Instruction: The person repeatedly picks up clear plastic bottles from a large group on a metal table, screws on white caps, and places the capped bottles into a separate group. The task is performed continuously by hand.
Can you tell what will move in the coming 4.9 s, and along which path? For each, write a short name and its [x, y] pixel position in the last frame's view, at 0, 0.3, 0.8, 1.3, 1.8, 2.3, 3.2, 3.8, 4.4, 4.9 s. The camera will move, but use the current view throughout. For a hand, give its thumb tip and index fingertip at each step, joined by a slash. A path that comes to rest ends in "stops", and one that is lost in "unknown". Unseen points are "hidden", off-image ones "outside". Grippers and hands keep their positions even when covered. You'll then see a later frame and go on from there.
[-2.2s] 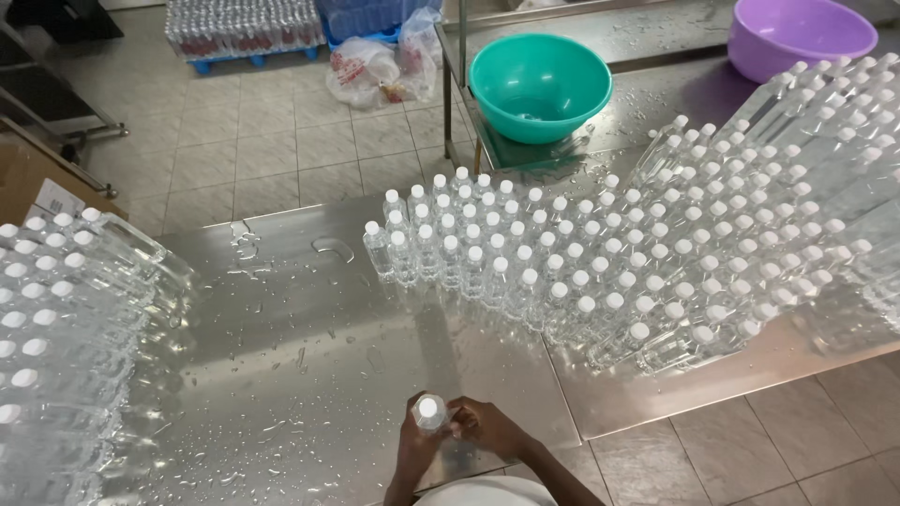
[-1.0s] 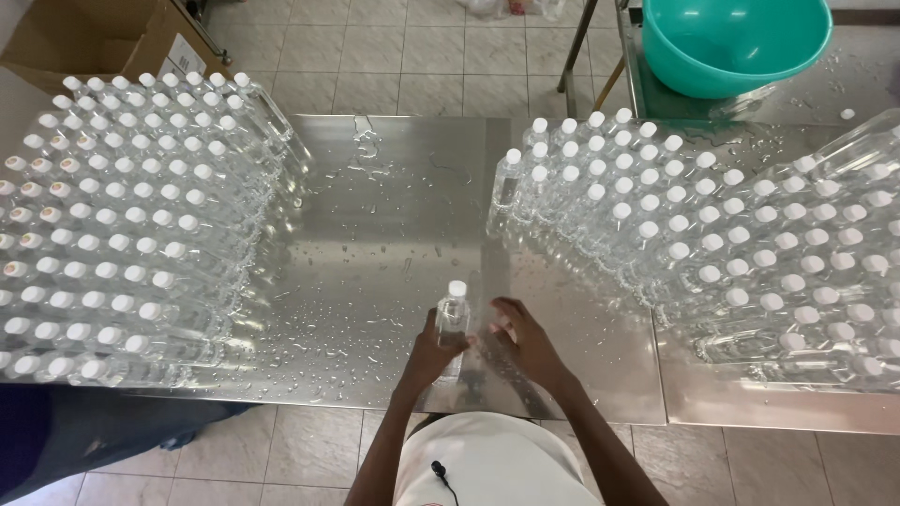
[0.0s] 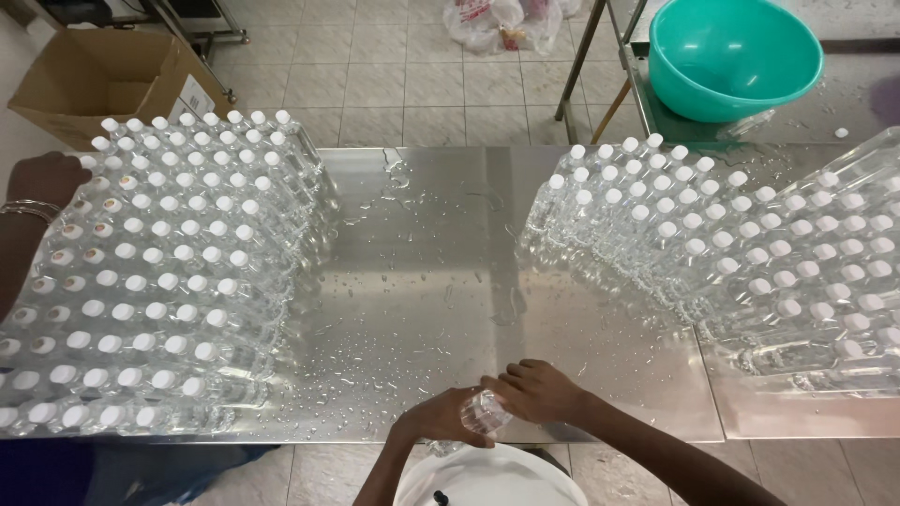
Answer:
clear plastic bottle with white cap: [475, 417] [482, 396] [491, 400] [511, 429] [514, 399] [388, 392] [224, 427] [228, 420] stops
left hand: [495, 455]/[490, 391] [492, 432]/[478, 395] [502, 435]/[493, 383] [527, 462]/[539, 440] [526, 415]/[516, 381] [419, 392]/[378, 375] [253, 400]/[194, 441] [259, 390]/[198, 438] [261, 389]/[219, 421] [258, 390]/[213, 425]
right hand: [497, 406]/[482, 388] [501, 369]/[496, 355] [515, 363]/[505, 360] [547, 421]/[536, 402] [544, 351]/[532, 371] [499, 350]/[487, 365] [480, 372]/[470, 378] [349, 385]/[353, 328] [257, 342]/[269, 293] [274, 341]/[277, 296]

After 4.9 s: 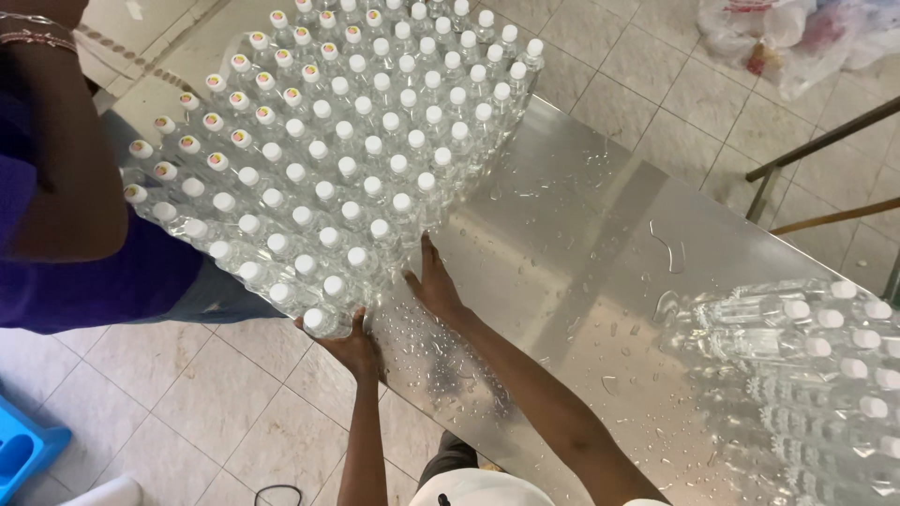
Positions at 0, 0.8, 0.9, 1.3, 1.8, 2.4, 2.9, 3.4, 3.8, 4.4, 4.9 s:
clear plastic bottle with white cap: [749, 317] [749, 317] [749, 317] [749, 317] [749, 317] [749, 317] [738, 316] [675, 354] [671, 470] outside outside
left hand: [363, 313]/[311, 318] [374, 309]/[281, 336] [381, 319]/[294, 357] outside/[585, 504] [433, 485]/[449, 466] [447, 109]/[456, 103] [413, 78]/[406, 88] [529, 470]/[538, 445] outside/[685, 456] outside outside
right hand: [400, 275]/[423, 233] [641, 490]/[651, 468] outside/[646, 485] outside outside [763, 369]/[775, 346] [746, 317]/[762, 301] [696, 378]/[698, 353] outside/[713, 469] outside outside

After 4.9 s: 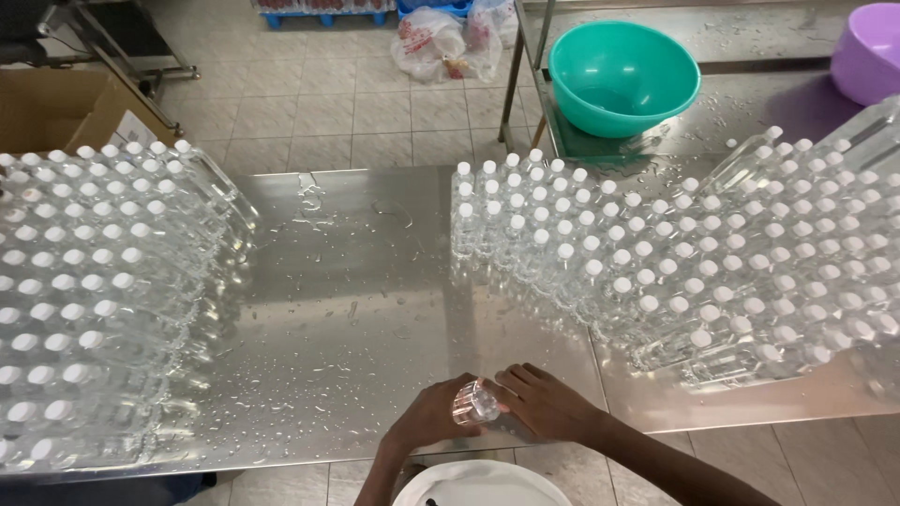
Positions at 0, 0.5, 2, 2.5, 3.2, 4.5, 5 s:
clear plastic bottle with white cap: [474, 405] [512, 420] [471, 403] [401, 360] [255, 228] [224, 176] [230, 178]
left hand: [493, 439]/[486, 399] [517, 461]/[520, 410] [475, 409]/[492, 383] [428, 372]/[398, 346] [272, 216]/[230, 206] [225, 169]/[207, 179] [248, 207]/[250, 206]
right hand: [503, 416]/[485, 391] [530, 422]/[522, 394] [523, 390]/[527, 399] [521, 375]/[532, 405] [447, 413]/[447, 439] [425, 391]/[428, 409] [431, 330]/[431, 327]

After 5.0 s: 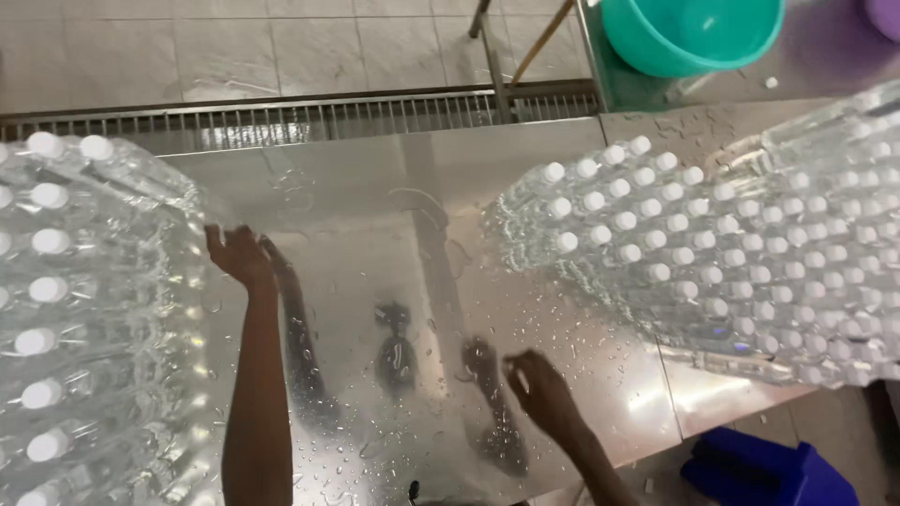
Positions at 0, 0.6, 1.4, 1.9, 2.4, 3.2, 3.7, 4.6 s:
clear plastic bottle with white cap: [541, 250] [539, 261] [533, 422] [545, 429] [619, 487] [566, 469] outside [591, 501]
left hand: [204, 227]/[206, 222] [407, 419]/[385, 393] [571, 436]/[544, 414] [589, 448]/[550, 418] outside/[598, 459] [577, 496]/[571, 453] outside/[610, 501] outside/[583, 489]
right hand: [511, 382]/[507, 375] [541, 268]/[556, 253] [667, 422]/[644, 400] [670, 460]/[651, 444] [693, 500]/[673, 494] [640, 459]/[640, 452] outside/[646, 478] outside/[643, 483]

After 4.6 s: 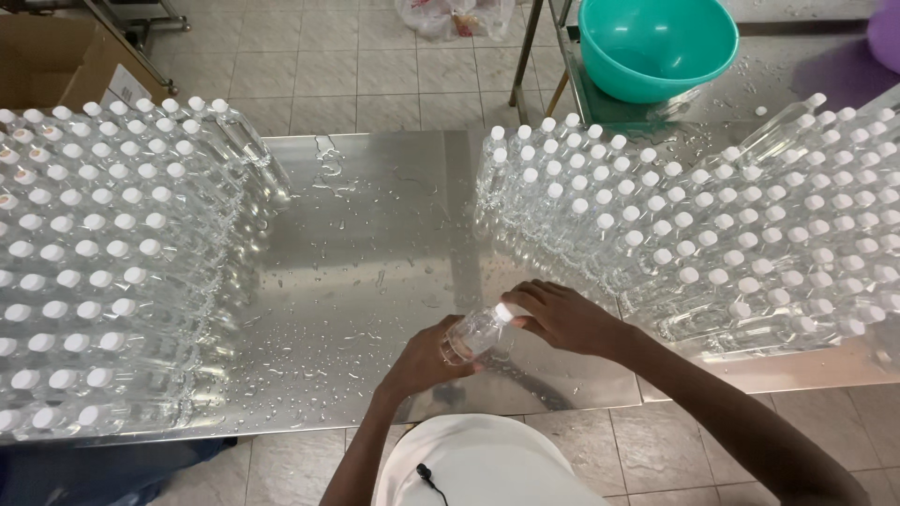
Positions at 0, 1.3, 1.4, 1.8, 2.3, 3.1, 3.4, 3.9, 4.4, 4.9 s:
clear plastic bottle with white cap: [474, 335] [434, 367] [425, 369] [404, 372] [399, 292] [249, 162] [246, 157] [246, 153] [238, 158] [238, 158]
clear plastic bottle with white cap: [492, 179] [492, 179] [492, 179] [492, 179] [492, 179] [492, 179] [492, 179] [492, 179] [492, 179] [481, 199]
left hand: [480, 380]/[471, 331] [446, 398]/[445, 366] [439, 398]/[442, 365] [409, 402]/[426, 383] [405, 312]/[405, 278] [268, 151]/[226, 160] [256, 172]/[248, 186] [247, 162]/[242, 166] [287, 187]/[271, 190] [367, 292]/[359, 284]
right hand: [514, 331]/[507, 310] [477, 320]/[505, 339] [467, 319]/[494, 338] [440, 331]/[452, 337] [447, 265]/[458, 307] [467, 329]/[467, 351] [456, 337]/[458, 358] [451, 330]/[454, 352] [495, 204]/[500, 195] [484, 196]/[498, 190]

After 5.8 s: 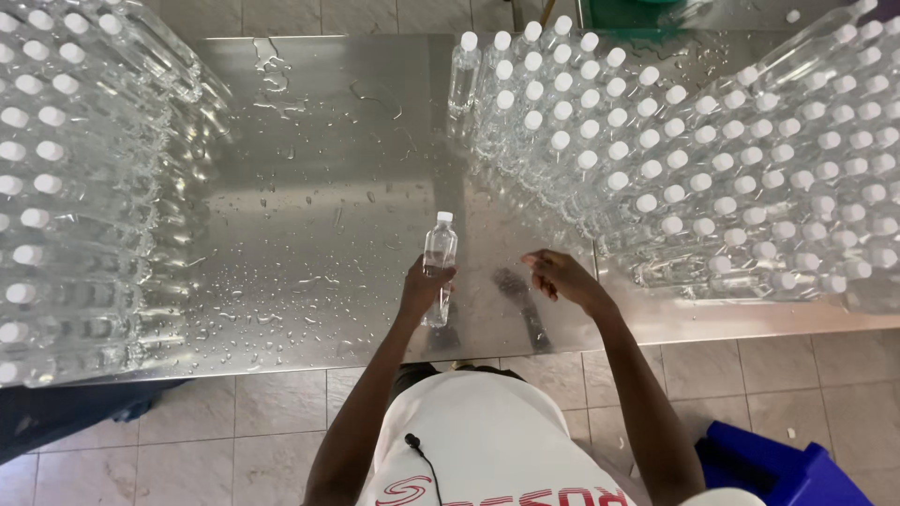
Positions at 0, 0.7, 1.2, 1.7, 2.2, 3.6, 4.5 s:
clear plastic bottle with white cap: [439, 270] [446, 273] [430, 269] [415, 245] [411, 263] [401, 293] [314, 198]
left hand: [465, 273]/[449, 262] [472, 277]/[452, 267] [455, 279]/[436, 266] [440, 277]/[412, 239] [437, 298]/[414, 243] [401, 331]/[404, 291] [314, 224]/[302, 184]
right hand: [533, 268]/[526, 267] [555, 287]/[543, 277] [524, 279]/[516, 269] [491, 267]/[481, 256] [448, 274]/[444, 241] [420, 255]/[442, 280] [344, 179]/[356, 215]

